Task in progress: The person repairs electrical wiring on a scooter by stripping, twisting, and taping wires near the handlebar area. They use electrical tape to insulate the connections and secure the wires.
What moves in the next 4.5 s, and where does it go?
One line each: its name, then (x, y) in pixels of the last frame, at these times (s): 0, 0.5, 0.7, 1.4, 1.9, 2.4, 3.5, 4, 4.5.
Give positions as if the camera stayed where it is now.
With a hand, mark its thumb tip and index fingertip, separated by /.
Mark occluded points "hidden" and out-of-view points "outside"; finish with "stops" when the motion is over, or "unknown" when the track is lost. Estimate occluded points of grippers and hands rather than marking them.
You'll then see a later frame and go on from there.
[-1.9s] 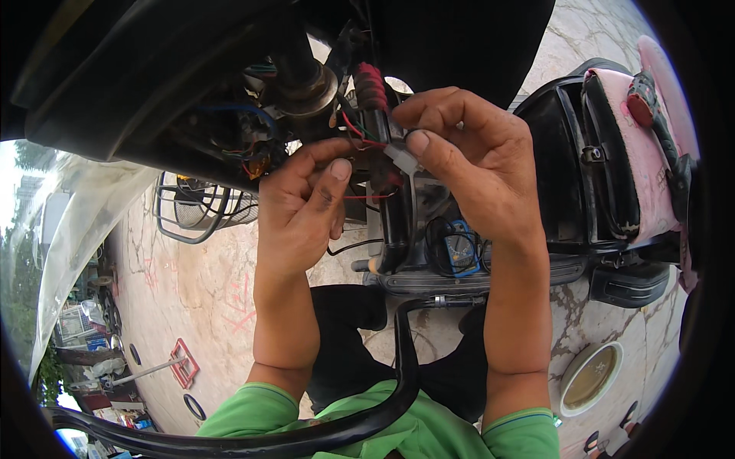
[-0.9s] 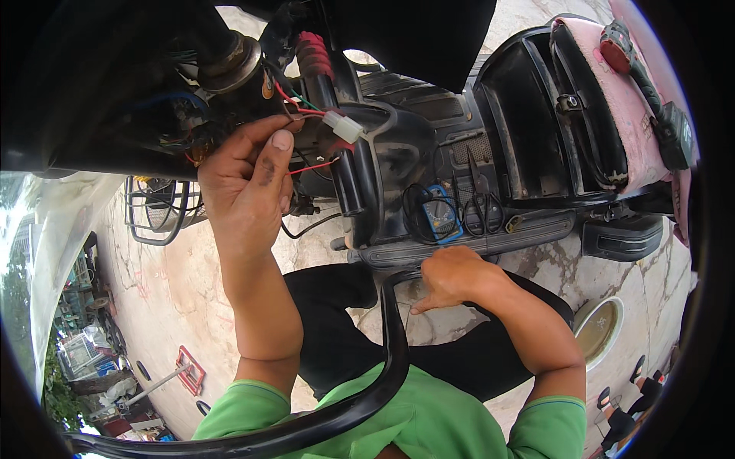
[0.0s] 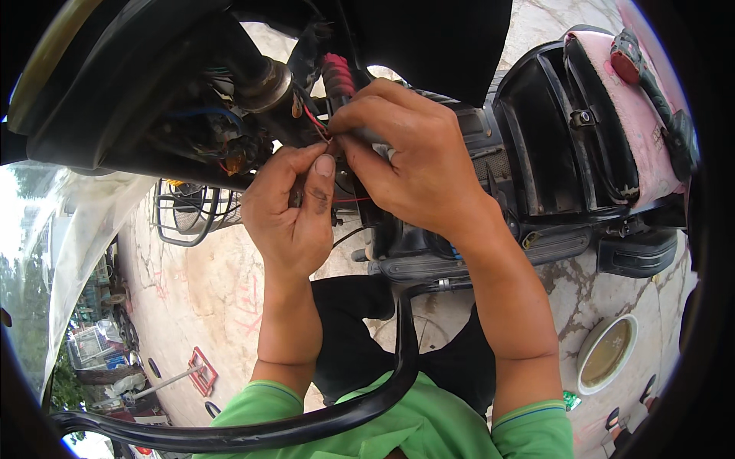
wire bundle with white plastic connector: (318, 126) (319, 127) (321, 123) (325, 124) (322, 123) (326, 115) (324, 115) (333, 105) (334, 100)
thin red and black wire pair: (348, 201) (339, 189) (341, 188) hidden hidden hidden (362, 184) (367, 175) (366, 179)
left hand: (329, 156)/(325, 149) (308, 155)/(316, 152) (309, 151)/(317, 150) (325, 158)/(323, 164) (308, 143)/(306, 143) (325, 155)/(320, 151) (334, 158)/(333, 153) (345, 153)/(340, 146) (342, 155)/(341, 151)
right hand: (355, 139)/(347, 124) (356, 148)/(356, 142) (356, 150)/(355, 141) (354, 146)/(346, 133) (352, 149)/(347, 139) (358, 142)/(354, 132) (340, 120)/(331, 97) (341, 114)/(338, 84) (344, 105)/(346, 81)

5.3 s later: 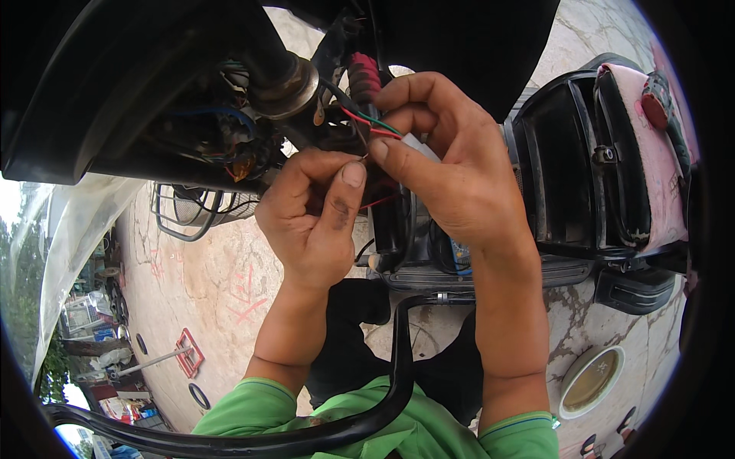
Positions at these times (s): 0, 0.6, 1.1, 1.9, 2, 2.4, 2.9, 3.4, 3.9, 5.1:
wire bundle with white plastic connector: (377, 126) (382, 127) (386, 118) (369, 116) (386, 123) (383, 127) (342, 127) (341, 139) (348, 141) (346, 135)
thin red and black wire pair: (377, 202) (367, 221) (369, 217) (367, 223) (350, 246) (371, 242) hidden hidden hidden hidden
left hand: (349, 166)/(350, 161) (343, 152)/(359, 157) (365, 127)/(369, 130) (367, 129)/(370, 129) (366, 130)/(369, 128) (361, 138)/(365, 137) (350, 160)/(335, 146) (336, 164)/(334, 154) (340, 159)/(340, 145) (349, 158)/(339, 144)
right hand: (374, 145)/(379, 103) (380, 150)/(387, 104) (402, 187)/(422, 152) (361, 187)/(372, 196) (349, 190)/(361, 203) (395, 166)/(390, 180) (379, 177)/(375, 168) (372, 149)/(369, 141) (386, 155)/(387, 148) (374, 150)/(383, 144)

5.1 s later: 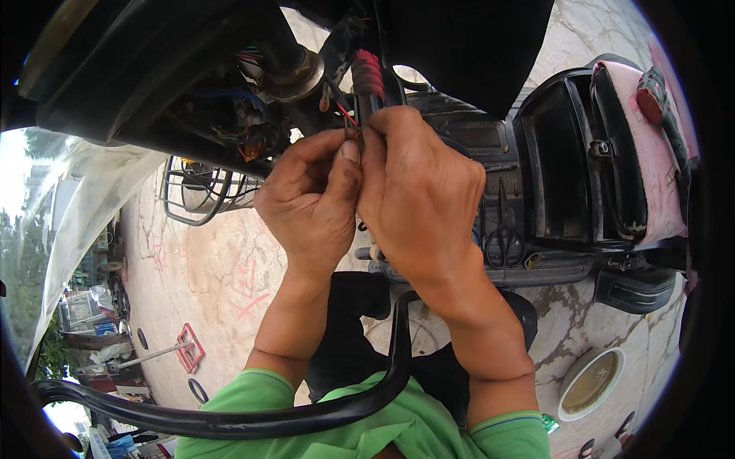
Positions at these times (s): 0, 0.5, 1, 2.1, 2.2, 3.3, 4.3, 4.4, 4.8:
wire bundle with white plastic connector: (349, 120) (349, 120) (345, 125) (353, 145) (352, 145) (371, 133) (326, 4) (326, 4) (316, 18)
thin red and black wire pair: hidden hidden hidden (345, 217) (344, 222) (353, 230) hidden hidden hidden
left hand: (352, 143)/(343, 131) (354, 154)/(345, 136) (360, 159)/(359, 146) (346, 157)/(339, 145) (346, 157)/(339, 145) (336, 196)/(340, 207) (263, 94)/(253, 85) (267, 93)/(252, 81) (270, 78)/(275, 65)
right hand: (375, 136)/(383, 131) (381, 148)/(375, 136) (372, 138)/(369, 125) (371, 242)/(359, 230) (374, 244)/(360, 229) (372, 238)/(375, 225) (312, 22)/(313, 26) (306, 25)/(307, 30) (303, 36)/(298, 42)

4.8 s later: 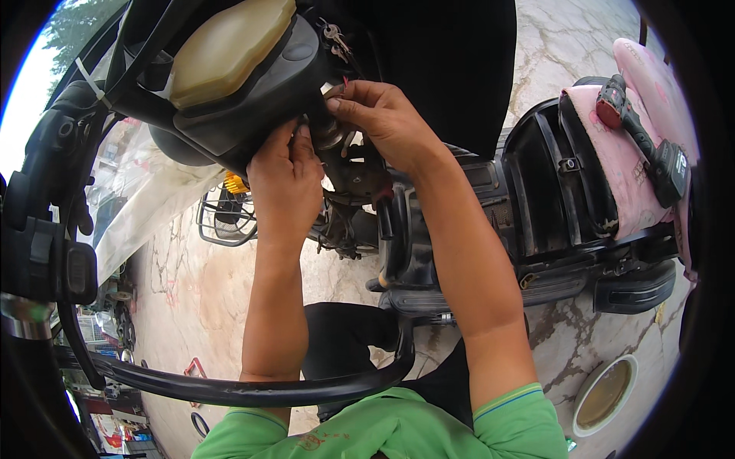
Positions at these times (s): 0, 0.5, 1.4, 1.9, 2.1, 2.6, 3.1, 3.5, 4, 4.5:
wire bundle with white plastic connector: (336, 91) (337, 87) hidden hidden hidden hidden (303, 133) (299, 130) (299, 132) (331, 216)
left hand: (307, 131)/(308, 123) (298, 128)/(302, 122) (307, 121)/(325, 127) (301, 122)/(313, 122) (298, 121)/(311, 123) (287, 134)/(293, 135) (288, 133)/(295, 132) (284, 127)/(292, 128) (281, 136)/(287, 141) (312, 210)/(317, 214)
right hand: (328, 103)/(324, 106) (339, 90)/(328, 93) (318, 94)/(314, 97) (315, 109)/(295, 103) (315, 110)/(297, 106) (348, 80)/(345, 86) (318, 154)/(312, 147) (307, 153)/(308, 140) (301, 150)/(305, 158) (336, 241)/(346, 234)

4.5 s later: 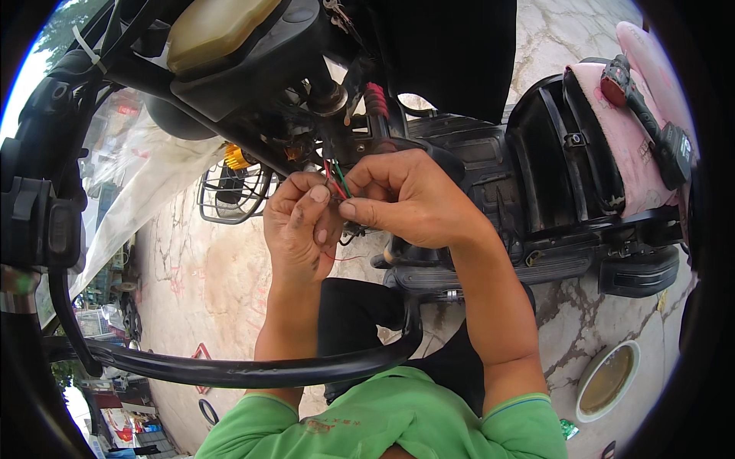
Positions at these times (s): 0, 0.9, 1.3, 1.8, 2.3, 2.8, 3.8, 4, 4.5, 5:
wire bundle with white plastic connector: (338, 184) (355, 176) (355, 180) (351, 180) (360, 178) (363, 178) (354, 181) (349, 177) stops
thin red and black wire pair: (342, 250) (342, 250) (342, 250) (367, 249) (362, 236) (348, 224) (354, 216) (355, 208) (352, 199) (346, 197)
left hand: (318, 179)/(323, 183) (331, 183)/(332, 187) (329, 185)/(336, 187) (324, 183)/(334, 181) (332, 184)/(341, 179) (341, 190)/(348, 183) (336, 199)/(339, 184) (339, 195)/(337, 182) (337, 190)/(334, 181) (341, 192)/(338, 174)
right hand: (343, 209)/(353, 203) (365, 172)/(369, 173) (361, 172)/(363, 171) (387, 249)/(387, 234) (370, 243)/(374, 231) (358, 231)/(358, 224) (362, 227)/(366, 222) (363, 221)/(366, 216) (367, 210)/(365, 206) (356, 203)/(355, 196)

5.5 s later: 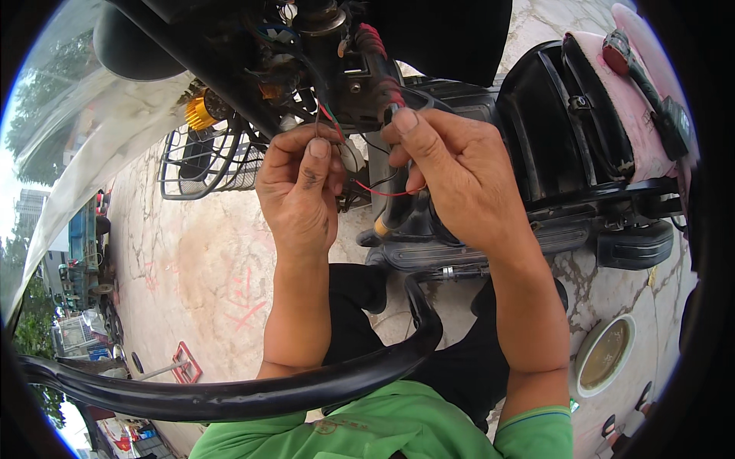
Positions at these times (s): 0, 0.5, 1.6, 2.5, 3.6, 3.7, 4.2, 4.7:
thin red and black wire pair: (377, 189) (380, 181) (350, 122) (342, 136) (344, 144) (343, 142) (343, 142) (335, 139)
left hand: (315, 142)/(317, 136) (318, 139)/(319, 130) (315, 149)/(314, 145) (318, 149)/(319, 148) (329, 149)/(328, 144) (329, 148)/(326, 143) (332, 154)/(332, 146) (325, 149)/(320, 142)
right hand: (392, 127)/(387, 146) (408, 188)/(416, 208) (373, 134)/(365, 126) (361, 142)/(362, 135) (353, 135)/(358, 131) (354, 138)/(359, 131) (356, 139)/(360, 128) (349, 144)/(356, 131)

